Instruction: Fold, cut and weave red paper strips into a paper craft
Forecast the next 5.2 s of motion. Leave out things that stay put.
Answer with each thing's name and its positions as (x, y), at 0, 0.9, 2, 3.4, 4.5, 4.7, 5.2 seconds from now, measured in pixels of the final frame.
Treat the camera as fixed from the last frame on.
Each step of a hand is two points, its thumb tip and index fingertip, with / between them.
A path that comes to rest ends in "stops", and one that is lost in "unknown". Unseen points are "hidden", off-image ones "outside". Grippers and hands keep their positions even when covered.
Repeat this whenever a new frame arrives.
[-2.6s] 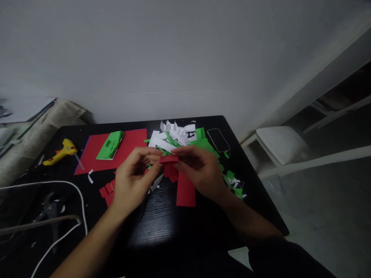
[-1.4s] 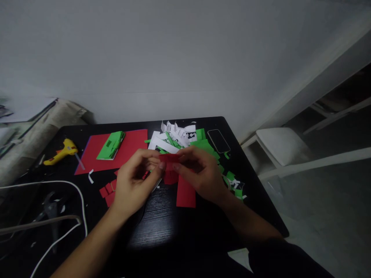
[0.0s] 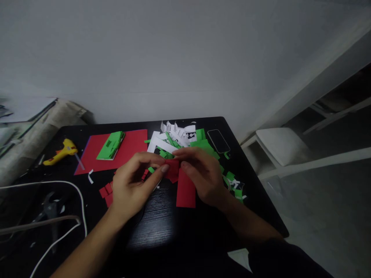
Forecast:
folded red paper strip: (171, 168) (170, 166) (169, 165) (170, 166) (169, 157) (170, 150) (168, 155)
left hand: (165, 168)/(163, 163) (164, 166)/(164, 163) (164, 166)/(165, 160) (166, 167)/(168, 163) (163, 164)/(165, 159) (165, 167)/(169, 163) (162, 165)/(157, 155)
right hand: (182, 163)/(173, 157) (172, 166)/(171, 163) (173, 165)/(173, 161) (173, 165)/(173, 165) (174, 167)/(172, 163) (177, 163)/(173, 159) (175, 165)/(178, 155)

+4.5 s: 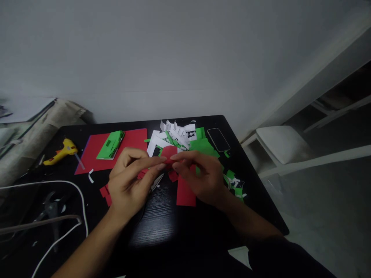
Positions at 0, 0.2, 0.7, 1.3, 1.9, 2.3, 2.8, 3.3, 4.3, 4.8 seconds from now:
folded red paper strip: (169, 156) (169, 149) (168, 154) (169, 164) (168, 156) (167, 159) (169, 159) (169, 159) (165, 161) (166, 161)
left hand: (162, 163)/(164, 158) (164, 166)/(168, 162) (161, 164)/(156, 153) (164, 171)/(165, 161) (166, 164)/(157, 161) (169, 166)/(165, 153) (170, 168)/(166, 168) (169, 166)/(167, 169) (167, 166)/(167, 154) (165, 164)/(165, 156)
right hand: (173, 165)/(171, 161) (177, 162)/(172, 158) (174, 163)/(177, 154) (172, 173)/(172, 161) (172, 165)/(181, 152) (173, 165)/(167, 154) (172, 161)/(173, 154) (171, 164)/(169, 155) (170, 165)/(171, 155) (168, 168)/(169, 157)

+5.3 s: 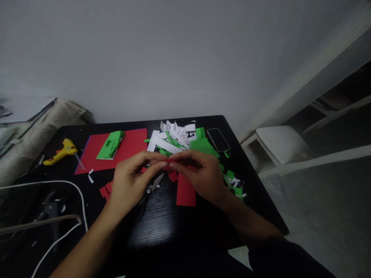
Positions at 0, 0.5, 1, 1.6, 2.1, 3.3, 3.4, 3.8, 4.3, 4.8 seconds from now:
right hand: (168, 166)/(169, 159) (169, 165)/(170, 160) (170, 165)/(170, 161) (169, 166)/(170, 161) (169, 166)/(171, 165) (175, 159)/(174, 154) (174, 160)/(172, 156) (174, 159)/(173, 156) (171, 163)/(173, 152) (172, 163)/(172, 161)

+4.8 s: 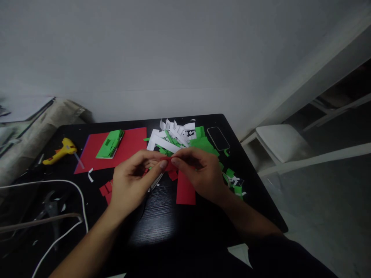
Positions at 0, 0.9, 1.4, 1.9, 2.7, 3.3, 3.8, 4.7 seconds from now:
folded red paper strip: (169, 162) (169, 163) (168, 164) (169, 163) (167, 164) (167, 164) (169, 175) (173, 180)
left hand: (166, 162)/(166, 158) (166, 164)/(167, 162) (163, 163)/(164, 162) (164, 162)/(164, 161) (163, 159)/(162, 161) (160, 159)/(161, 162) (167, 163)/(167, 162) (139, 210)/(134, 211)
right hand: (171, 162)/(171, 160) (170, 164)/(171, 165) (170, 162)/(171, 163) (170, 163)/(171, 164) (172, 159)/(171, 162) (173, 159)/(174, 163) (168, 175)/(173, 170) (174, 191)/(175, 174)

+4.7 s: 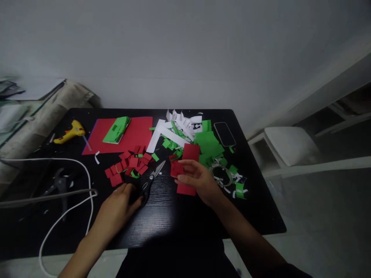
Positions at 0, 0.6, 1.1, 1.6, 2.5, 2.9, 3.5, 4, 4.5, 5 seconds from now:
folded red paper strip: (177, 169) (182, 162) (182, 163) (178, 165) (177, 168) (176, 168) (177, 166) (178, 166) (181, 162) (182, 157)
black-handled scissors: (151, 178) (152, 188) (157, 191) (159, 187) (159, 188) (159, 188) (160, 186) (153, 188) (154, 188) (158, 196)
left hand: (141, 195)/(136, 196) (152, 213)/(148, 207) (154, 204)/(146, 207) (154, 200)/(148, 201) (151, 199)/(149, 195) (150, 200)/(149, 197) (151, 198)/(152, 200) (160, 199)/(150, 203) (150, 197)/(156, 215) (157, 206)/(157, 222)
right hand: (177, 179)/(179, 164) (186, 165)/(187, 158) (184, 164)/(188, 159) (179, 168)/(184, 162) (181, 172)/(185, 167) (179, 171)/(185, 164) (180, 169)/(184, 164) (181, 168)/(184, 161) (182, 168)/(188, 166) (186, 158)/(189, 159)

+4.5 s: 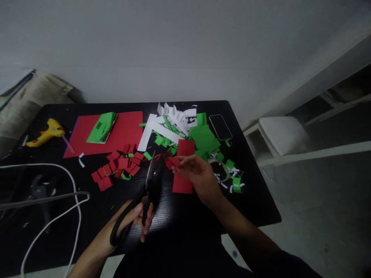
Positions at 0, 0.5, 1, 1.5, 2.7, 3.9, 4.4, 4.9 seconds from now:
folded red paper strip: (174, 162) (175, 156) (177, 159) (173, 164) (169, 171) (168, 161) (158, 158) (148, 143)
black-handled scissors: (146, 191) (150, 200) (149, 196) (152, 188) (155, 189) (142, 187) stops
left hand: (141, 202)/(151, 219) (150, 212)/(151, 227) (156, 206)/(151, 214) (150, 200)/(145, 200) (149, 202)/(147, 207) (136, 202)/(130, 199) (132, 200)/(130, 195) (139, 172)/(136, 159)
right hand: (176, 168)/(182, 165) (180, 157)/(183, 158) (179, 163)/(179, 160) (175, 166)/(177, 158) (170, 170)/(172, 164) (171, 174)/(173, 154) (160, 169)/(158, 152) (152, 154)/(149, 122)

